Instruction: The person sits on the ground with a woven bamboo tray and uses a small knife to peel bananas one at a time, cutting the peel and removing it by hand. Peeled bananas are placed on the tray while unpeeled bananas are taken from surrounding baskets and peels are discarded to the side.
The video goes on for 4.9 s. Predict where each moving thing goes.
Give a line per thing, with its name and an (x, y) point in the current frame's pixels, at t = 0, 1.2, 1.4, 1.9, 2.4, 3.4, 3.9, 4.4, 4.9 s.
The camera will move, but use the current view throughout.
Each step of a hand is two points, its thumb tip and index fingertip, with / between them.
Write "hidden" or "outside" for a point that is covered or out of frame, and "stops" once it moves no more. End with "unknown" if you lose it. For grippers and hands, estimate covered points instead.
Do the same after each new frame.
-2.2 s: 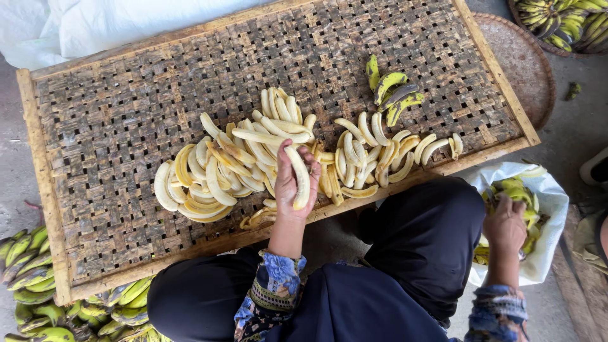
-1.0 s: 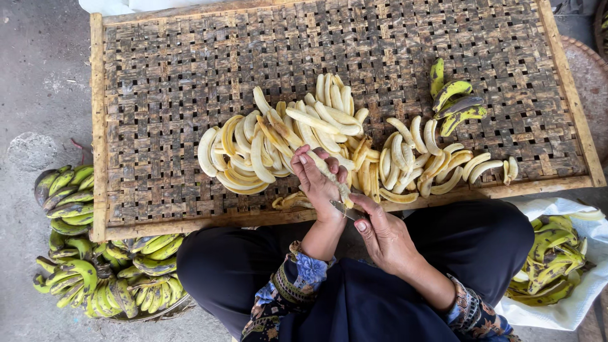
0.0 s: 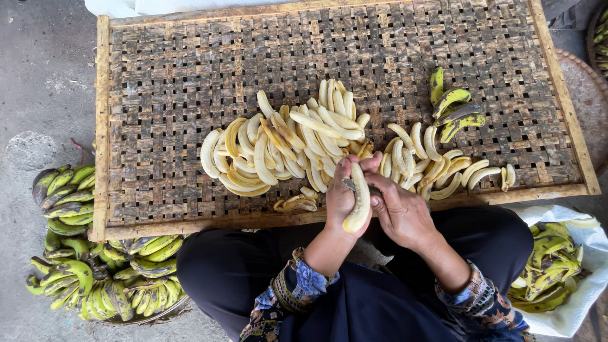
small knife: (365, 190) (479, 77) (494, 63) (388, 142) (368, 160) (396, 158) (395, 164) (417, 148) outside
peeled banana: (361, 197) (295, 129) stops
banana: (449, 98) (458, 78) (459, 74) (352, 152) (371, 156) (361, 165) (365, 171) (376, 168) (365, 168)
banana peel: hidden hidden hidden hidden hidden (408, 136) (401, 146) (390, 171) (560, 173)
left hand: (344, 161)/(355, 160) (277, 119)/(274, 109) (316, 129)/(322, 125) (357, 150)/(340, 131) (366, 164)/(362, 139) (343, 157)/(345, 143) (350, 162)/(360, 156) (368, 156)/(371, 143) (358, 152)/(362, 135)
right hand: (371, 198)/(371, 176) (458, 82)/(472, 71) (473, 76)/(483, 69) (390, 158)/(392, 134) (373, 170)/(386, 144) (383, 157)/(394, 141) (378, 162)/(389, 155) (397, 152)/(402, 148) (600, 170)/(602, 176)

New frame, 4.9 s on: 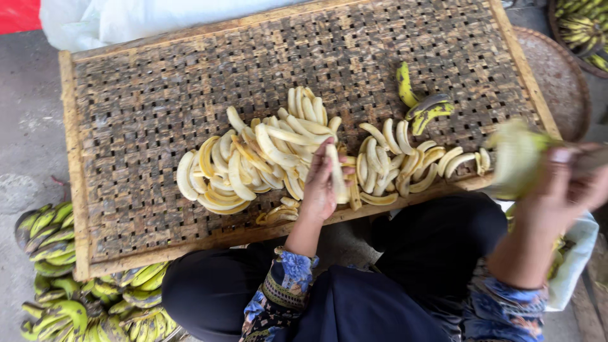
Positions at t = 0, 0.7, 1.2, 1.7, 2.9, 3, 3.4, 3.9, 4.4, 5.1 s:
small knife: (587, 161) (512, 184) (459, 200) hidden (317, 227) (317, 226) (321, 216) (327, 204) (336, 188) (420, 73)
banana: (336, 173) (325, 179) (311, 185) (290, 179) (291, 195) (292, 195) (303, 196) (326, 203) (337, 214) (253, 162)
banana peel: (521, 157) (532, 225) (532, 225) (532, 225) (532, 225) (532, 225) (532, 225) (532, 225) (532, 225) hidden
left hand: (325, 159)/(329, 141) (302, 157)/(311, 145) (285, 163)/(290, 153) (264, 162)/(271, 153) (257, 182)/(263, 169) (256, 181)/(263, 169) (271, 176)/(282, 166) (301, 169)/(312, 170) (329, 177)/(335, 180) (238, 143)/(238, 136)
right hand: (556, 150)/(559, 156) (561, 220)/(601, 218) (469, 209)/(448, 192) (546, 219)/(568, 225) (322, 236)/(318, 207) (323, 236)/(319, 206) (328, 227)/(326, 200) (336, 214)/(334, 188) (347, 201)/(345, 178) (401, 85)/(425, 62)

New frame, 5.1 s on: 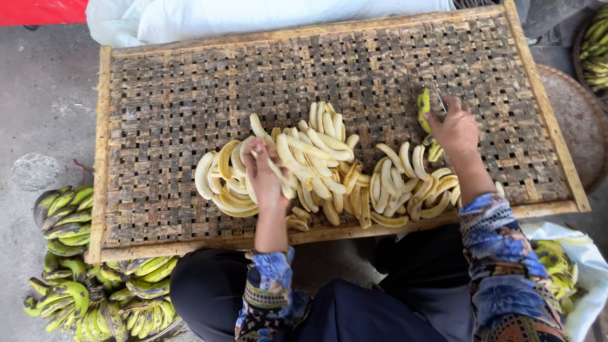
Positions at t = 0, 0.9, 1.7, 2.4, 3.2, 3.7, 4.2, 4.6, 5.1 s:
small knife: (442, 103) (407, 127) (347, 186) (377, 177) (371, 185) (385, 169) outside (528, 222) (423, 232)
banana: (272, 170) (258, 166) (258, 166) (258, 166) (258, 166) (258, 166) hidden hidden hidden
banana: (424, 110) (388, 133) (340, 178) (313, 181) (345, 193) (351, 190) (344, 193) (323, 186) (339, 198)
banana peel: hidden hidden hidden (347, 164) (354, 171) (365, 174) (558, 190) (556, 262) (556, 277)
left hand: (261, 151)/(261, 144) (325, 164)/(330, 146) (342, 186)/(331, 166) (327, 178)/(309, 169) (327, 185)/(336, 171) (320, 175)/(342, 163) (334, 171)/(346, 156) (309, 165)/(319, 151) (321, 171)/(331, 164)
right hand: (422, 112)/(448, 93) (396, 143)/(388, 127) (350, 194)/(353, 162) (384, 156)/(372, 162) (354, 184)/(360, 176) (365, 174)/(368, 167) (587, 203)/(589, 204) (541, 264)/(567, 272) outside

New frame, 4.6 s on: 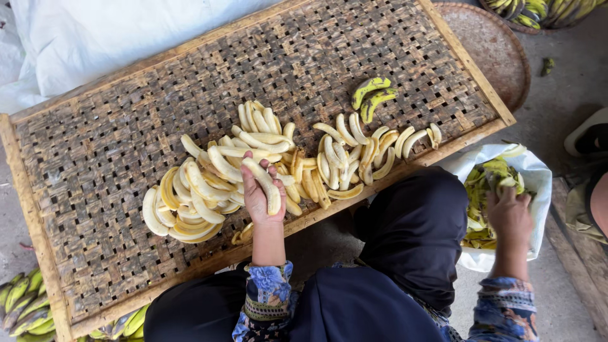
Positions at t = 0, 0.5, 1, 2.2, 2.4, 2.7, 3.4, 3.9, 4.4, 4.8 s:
small knife: (441, 155) (357, 197) (284, 234) (293, 204) (295, 199) (290, 190) (326, 120) (344, 86) (350, 77) (303, 158)
banana: (265, 184) (285, 190) (265, 198) (301, 205) (305, 207) (306, 206) (286, 198) (199, 179) (188, 180) (188, 180)
dark-spotted banana: (370, 87) (370, 87) (370, 87) (370, 87) (370, 87) (370, 87) (370, 87) (366, 86) (356, 89) (279, 161)
banana peel: (502, 179) (505, 191) stops
left hand: (241, 169)/(248, 152) (254, 171)/(264, 161) (221, 188)/(227, 178) (264, 181)/(275, 177) (274, 179)/(284, 178) (281, 177)/(288, 176) (246, 172)/(256, 169) (173, 152)/(153, 146) (264, 154)/(270, 147) (278, 162)/(276, 149)
right hand: (486, 186)/(510, 185) (534, 178)/(550, 166) (291, 241)/(283, 211) (300, 212)/(292, 187) (304, 205)/(294, 182) (302, 200)/(291, 178) (327, 149)/(326, 129) (345, 107)/(354, 83) (339, 88)/(344, 74) (297, 172)/(287, 154)

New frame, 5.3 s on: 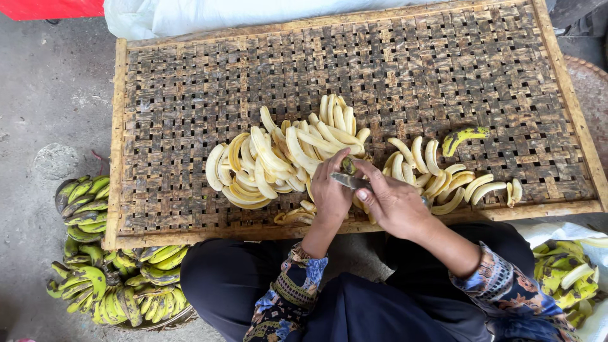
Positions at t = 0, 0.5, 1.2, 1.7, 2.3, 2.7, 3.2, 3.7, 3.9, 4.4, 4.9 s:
small knife: (354, 182) (356, 175) (393, 169) (446, 145) (384, 175) (396, 166) (420, 153) (406, 171) (396, 180) (485, 153) (523, 197)
dark-spotted banana: (349, 168) (360, 169) (345, 173) (339, 159) (364, 174) (363, 182) (373, 180) (370, 181) (359, 185) (362, 189) (360, 183)
banana peel: hidden hidden (370, 157) (427, 139) (379, 174) (379, 170) (385, 183) (382, 170) (375, 177) (432, 146) (578, 270)
left hand: (359, 169)/(343, 147) (356, 178)/(355, 152) (358, 172)/(345, 160) (317, 159)/(321, 149) (347, 173)/(350, 160) (342, 174)/(345, 154) (374, 182)/(363, 148) (358, 166)/(372, 156) (350, 163)/(368, 152) (357, 167)/(374, 165) (346, 155)/(358, 152)
right hand: (360, 190)/(360, 162) (358, 184)/(368, 156) (401, 153)/(391, 162) (475, 133)/(439, 148) (371, 180)/(386, 164) (375, 170)/(383, 160) (396, 158)/(404, 150) (380, 185)/(399, 155) (368, 199)/(380, 165) (444, 158)/(457, 142) (592, 266)/outside

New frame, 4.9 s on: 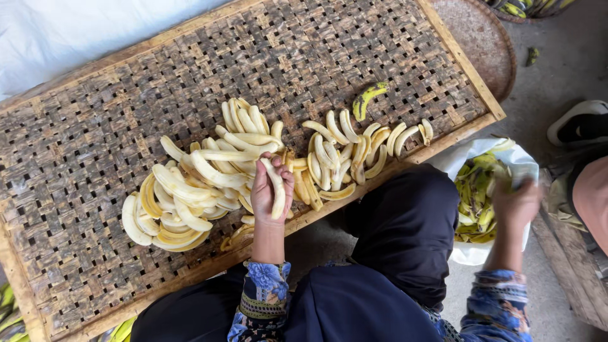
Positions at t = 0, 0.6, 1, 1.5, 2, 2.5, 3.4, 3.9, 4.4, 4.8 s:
small knife: (421, 145) (479, 183) (281, 248) (288, 240) (289, 238) (282, 234) (284, 208) (322, 143) (351, 98) (372, 66)
dark-spotted banana: (276, 187) (278, 198) (250, 214) (262, 212) (270, 216) (269, 220) (287, 226) (299, 203) (289, 107) (282, 113)
left hand: (256, 162)/(267, 155) (247, 184)/(254, 173) (207, 207)/(212, 194) (224, 199)/(230, 190) (240, 192)/(253, 186) (237, 194)/(247, 190) (259, 194)/(268, 194) (275, 173)/(282, 172) (284, 74)/(276, 78) (316, 117)/(313, 112)
right hand: (501, 174)/(519, 178) (508, 189)/(468, 155) (291, 253)/(280, 227) (297, 245)/(288, 223) (296, 246)/(287, 223) (291, 242)/(284, 224) (285, 214)/(280, 198) (315, 146)/(299, 127) (343, 92)/(368, 70) (360, 85)/(373, 62)

